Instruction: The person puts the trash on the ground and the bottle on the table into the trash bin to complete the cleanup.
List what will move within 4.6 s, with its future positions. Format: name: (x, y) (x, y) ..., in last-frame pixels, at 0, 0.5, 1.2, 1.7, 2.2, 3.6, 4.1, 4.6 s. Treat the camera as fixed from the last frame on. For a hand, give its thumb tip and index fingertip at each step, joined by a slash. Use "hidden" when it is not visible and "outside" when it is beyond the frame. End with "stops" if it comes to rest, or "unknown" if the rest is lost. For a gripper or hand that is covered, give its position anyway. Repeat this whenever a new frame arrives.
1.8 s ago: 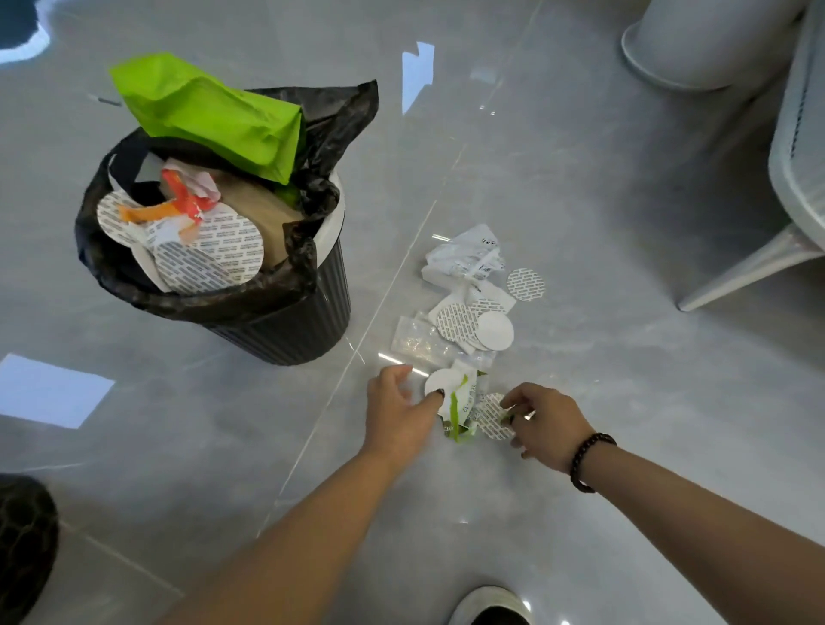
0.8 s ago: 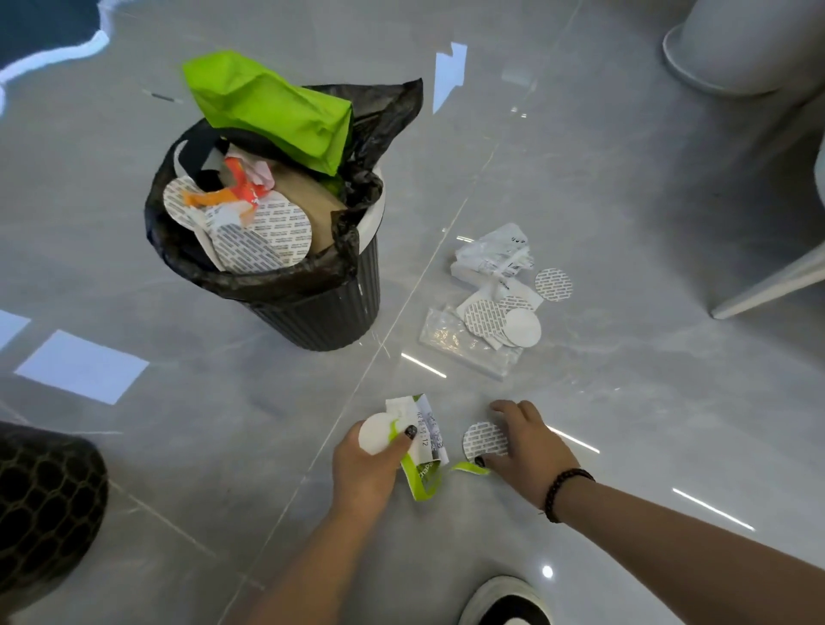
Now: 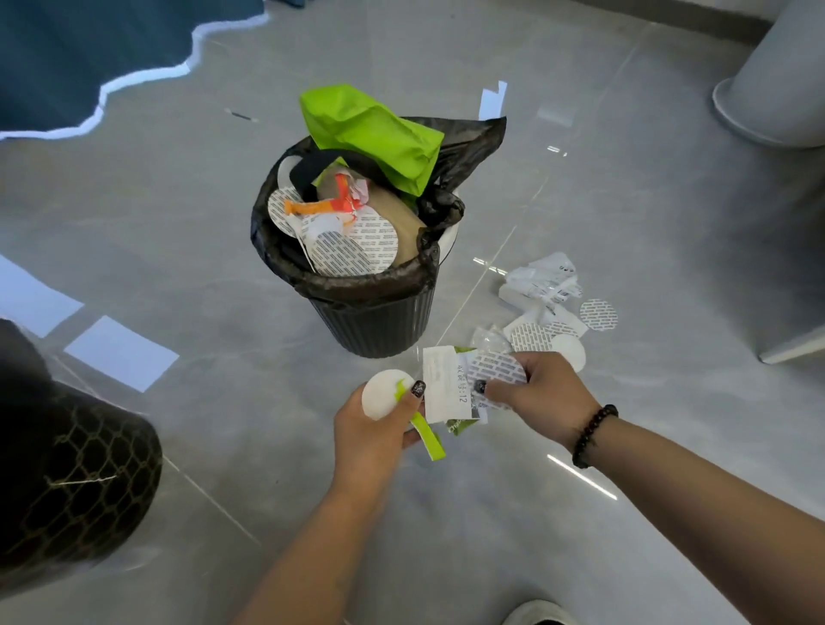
white round seal: (387, 394) (331, 357) (326, 386) (291, 350) (243, 268) (290, 215) (301, 218) (290, 218)
green wrapper strip: (425, 433) (381, 384) (373, 411) (352, 358) (300, 287) (357, 221) stops
white and green torn packet: (451, 385) (357, 204) (350, 221) (366, 218) stops
small printed round seal: (496, 375) (395, 179) (382, 237) (370, 245) stops
large printed round seal: (531, 338) (531, 338) (531, 338) (531, 338) (531, 338) (531, 338) (531, 338) (514, 347)
left hand: (418, 390)/(403, 378) (361, 346)/(354, 340) (351, 368)/(349, 368) (312, 328)/(317, 322) (271, 231)/(277, 234) (271, 196)/(267, 182) (280, 225)/(287, 218) (260, 261)/(271, 251)
right hand: (484, 388)/(484, 393) (393, 191)/(387, 160) (376, 250)/(375, 225) (382, 275)/(375, 281) (311, 277)/(313, 295) (412, 165)/(395, 159) (534, 314)/(538, 298) (513, 373)/(519, 342)

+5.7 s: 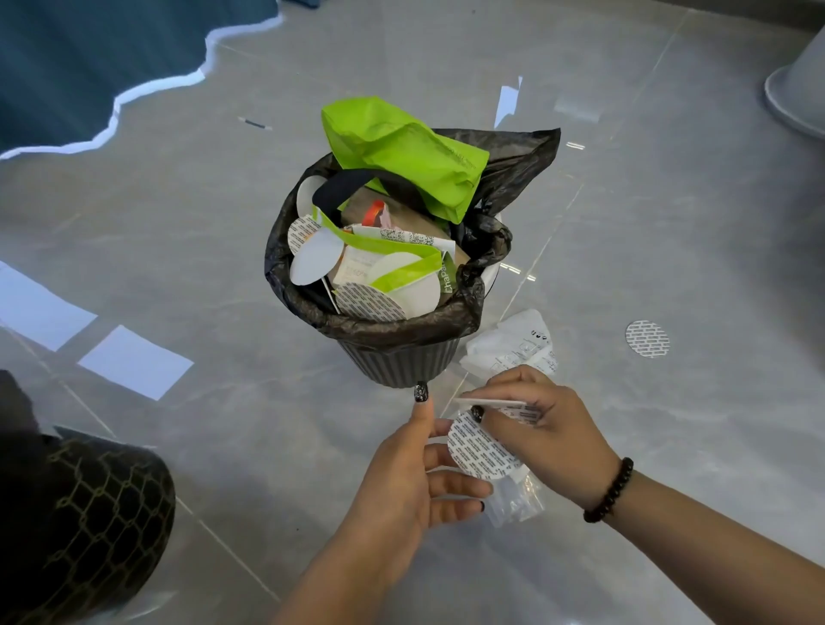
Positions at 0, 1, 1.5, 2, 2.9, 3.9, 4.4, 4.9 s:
large printed round seal: (485, 445) (466, 365) (363, 243) (367, 246) (388, 283) (375, 280) stops
crumpled translucent plastic wrapper: (511, 347) (511, 347) (511, 347) (511, 347) hidden (524, 347) (512, 345) (538, 374)
white paper sheet: (512, 433) (512, 433) (512, 433) (512, 433) (512, 433) (512, 433) (517, 430) (461, 433)
clear plastic bag: (513, 496) (513, 496) (513, 496) (513, 496) (513, 496) (500, 483) (508, 494) (484, 495)
left hand: (432, 393)/(472, 431) (428, 384)/(420, 356) (350, 315)/(330, 277) (355, 322)/(311, 252) (347, 295)/(354, 271) (478, 451)/(433, 433) (503, 444)/(461, 425) (453, 447)/(448, 427)
right hand: (475, 413)/(461, 397) (463, 366)/(470, 309) (378, 234)/(362, 190) (380, 236)/(366, 208) (409, 317)/(388, 320) (540, 359)/(566, 339) (511, 373)/(517, 337) (568, 368)/(542, 361)

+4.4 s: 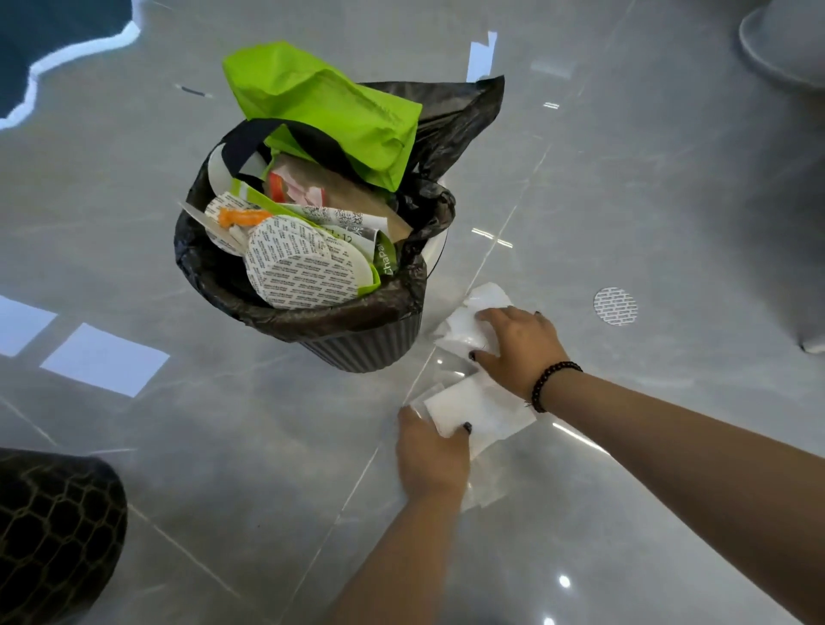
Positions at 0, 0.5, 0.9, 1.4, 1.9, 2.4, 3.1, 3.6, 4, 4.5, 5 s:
small printed round seal: (615, 305) (615, 305) (615, 305) (615, 305) (615, 305) (615, 305) (607, 307) (473, 388) (436, 364) (328, 241) (230, 202)
crumpled translucent plastic wrapper: (472, 322) (488, 354) (449, 367) (423, 367) (440, 360) (435, 356) (416, 364) (398, 375) (354, 303) (253, 169) (195, 179)
white paper sheet: (477, 411) (409, 424) (417, 429) (445, 397) (469, 395) (485, 375) (461, 385) (448, 449) (366, 439) (230, 296) hidden
clear plastic bag: (474, 474) (444, 481) (479, 472) (461, 413) (502, 439) (510, 408) (494, 407) (488, 445) (467, 436) (385, 331) (261, 275)
left hand: (468, 424)/(425, 407) (410, 435)/(406, 413) (426, 411)/(438, 391) (442, 377)/(453, 359) (468, 377)/(464, 358) (469, 363)/(453, 342) (452, 372)/(429, 350) (456, 391)/(438, 359) (392, 360)/(386, 314) (246, 254)/(280, 214) (218, 268)/(235, 290)
right hand: (474, 351)/(480, 312) (524, 345)/(500, 338) (482, 375)/(472, 359) (486, 369)/(481, 373) (496, 423)/(482, 383) (535, 362)/(533, 328) (587, 318)/(612, 301) (466, 377)/(478, 354) (432, 357)/(410, 338) (343, 231)/(331, 159) (243, 187)/(241, 161)

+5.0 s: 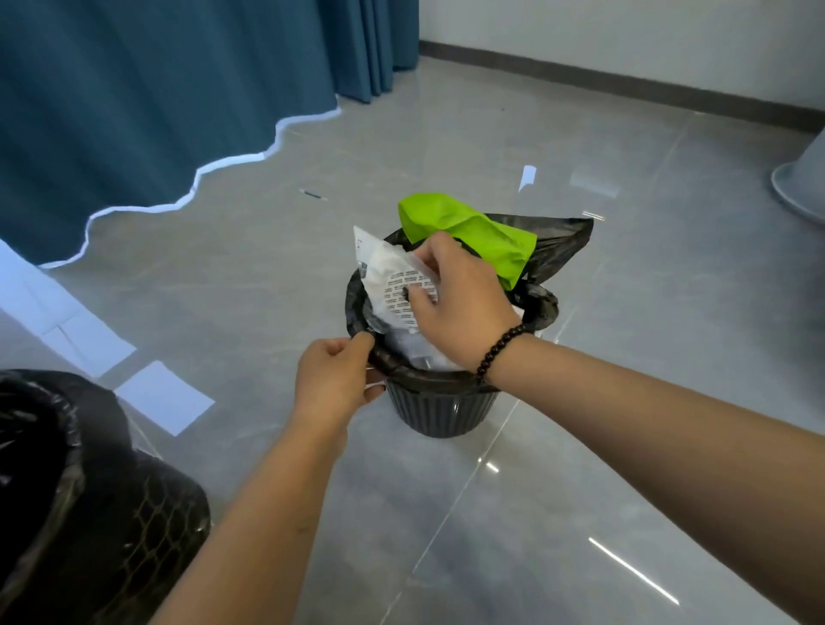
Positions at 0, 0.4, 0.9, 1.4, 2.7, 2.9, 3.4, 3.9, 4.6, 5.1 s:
black patterned trash bin with liner: (80, 503) (80, 503) (80, 503) (80, 503) (399, 545) (523, 564) (740, 413) outside outside outside
crumpled translucent plastic wrapper: (387, 277) (389, 315) (397, 309) hidden (434, 312) stops
left hand: (370, 336)/(380, 354) (391, 342)/(390, 351) (388, 342)/(384, 350) (259, 330)/(261, 348) (275, 608)/(241, 483) (406, 583)/(394, 462) (643, 404)/(627, 306) (731, 301)/(624, 291) unknown
right hand: (412, 284)/(414, 268) (409, 332)/(407, 330) (418, 330)/(426, 348) (360, 332)/(336, 330) (552, 570)/(534, 486) (718, 608)/(708, 538) outside outside unknown

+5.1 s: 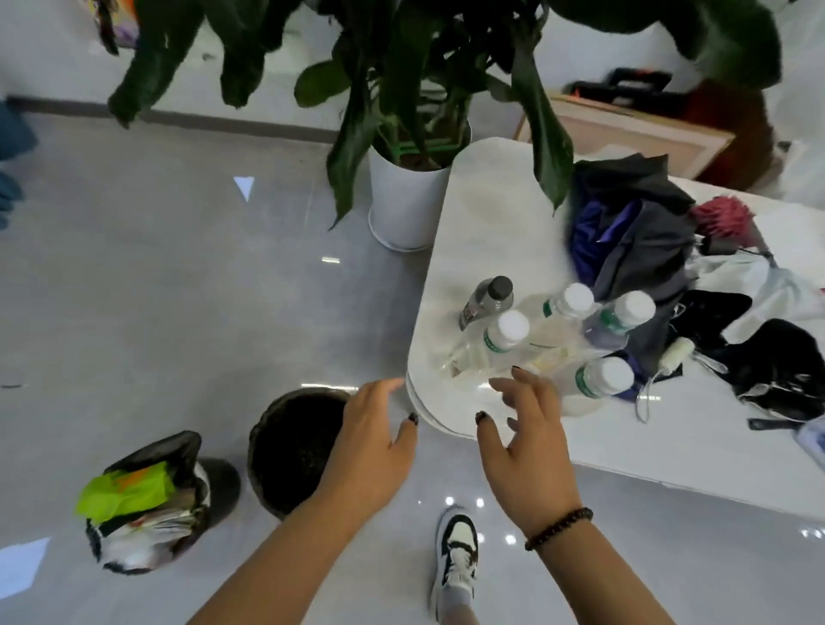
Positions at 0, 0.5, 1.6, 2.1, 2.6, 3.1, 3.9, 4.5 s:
clear bottle with white cap: (483, 345) (485, 333) (293, 439) (305, 452) (308, 452) (305, 457) (301, 467) (301, 467)
white-capped bottle with brown base: (577, 384) (577, 384) (328, 461) (334, 467) stops
clear bottle with white cap: (554, 322) (554, 322) (554, 322) (554, 322) (554, 322) (554, 322) (554, 322) (520, 329)
clear bottle with white cap: (608, 325) (608, 325) (608, 325) (608, 325) (608, 325) (608, 325) (608, 325) (570, 326)
left hand: (413, 413)/(405, 373) (543, 333)/(527, 274) (270, 455)/(258, 435) (289, 470)/(285, 452) (299, 459)/(285, 440) (284, 431)/(272, 405) (543, 336)/(528, 280) (563, 346)/(551, 306)
right hand: (482, 415)/(487, 382) (594, 393)/(606, 338) (321, 465)/(291, 459) (329, 475)/(315, 473) (339, 464)/(327, 459) (334, 401)/(321, 398) (616, 316)/(626, 277) (593, 338)/(588, 299)

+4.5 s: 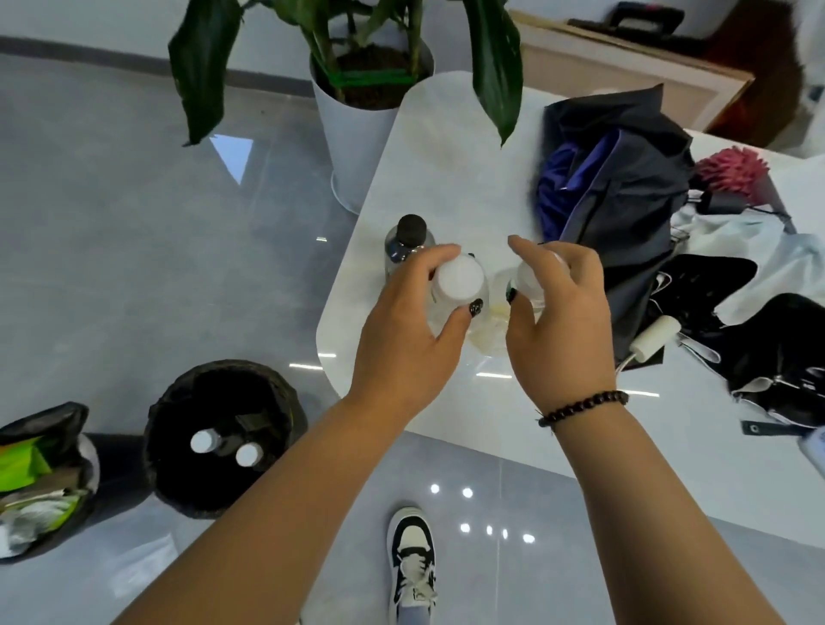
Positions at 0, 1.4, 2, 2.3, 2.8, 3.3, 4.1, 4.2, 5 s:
clear bottle with white cap: (455, 294) (172, 447) (151, 428) (193, 415) (205, 411) stops
clear bottle with white cap: (522, 294) (227, 390) (246, 401) stops
small bottle with black cap: (407, 245) (407, 245) (407, 245) (407, 245) (407, 245) (407, 245) (380, 272) (348, 285) (161, 421)
left hand: (472, 304)/(454, 244) (108, 464)/(56, 443) (96, 444)/(49, 423) (155, 421)/(132, 405) (159, 421)/(151, 396) (250, 320)/(241, 289) (301, 356)/(282, 328) (274, 372)/(250, 339) (36, 553)/(43, 529)
right hand: (520, 297)/(513, 238) (192, 391)/(189, 370) (230, 407)/(231, 391) (233, 415)/(236, 401) (211, 389)/(209, 372) (286, 293)/(281, 265) (377, 257)/(352, 240) (338, 269)/(319, 255) (154, 416)/(143, 411)

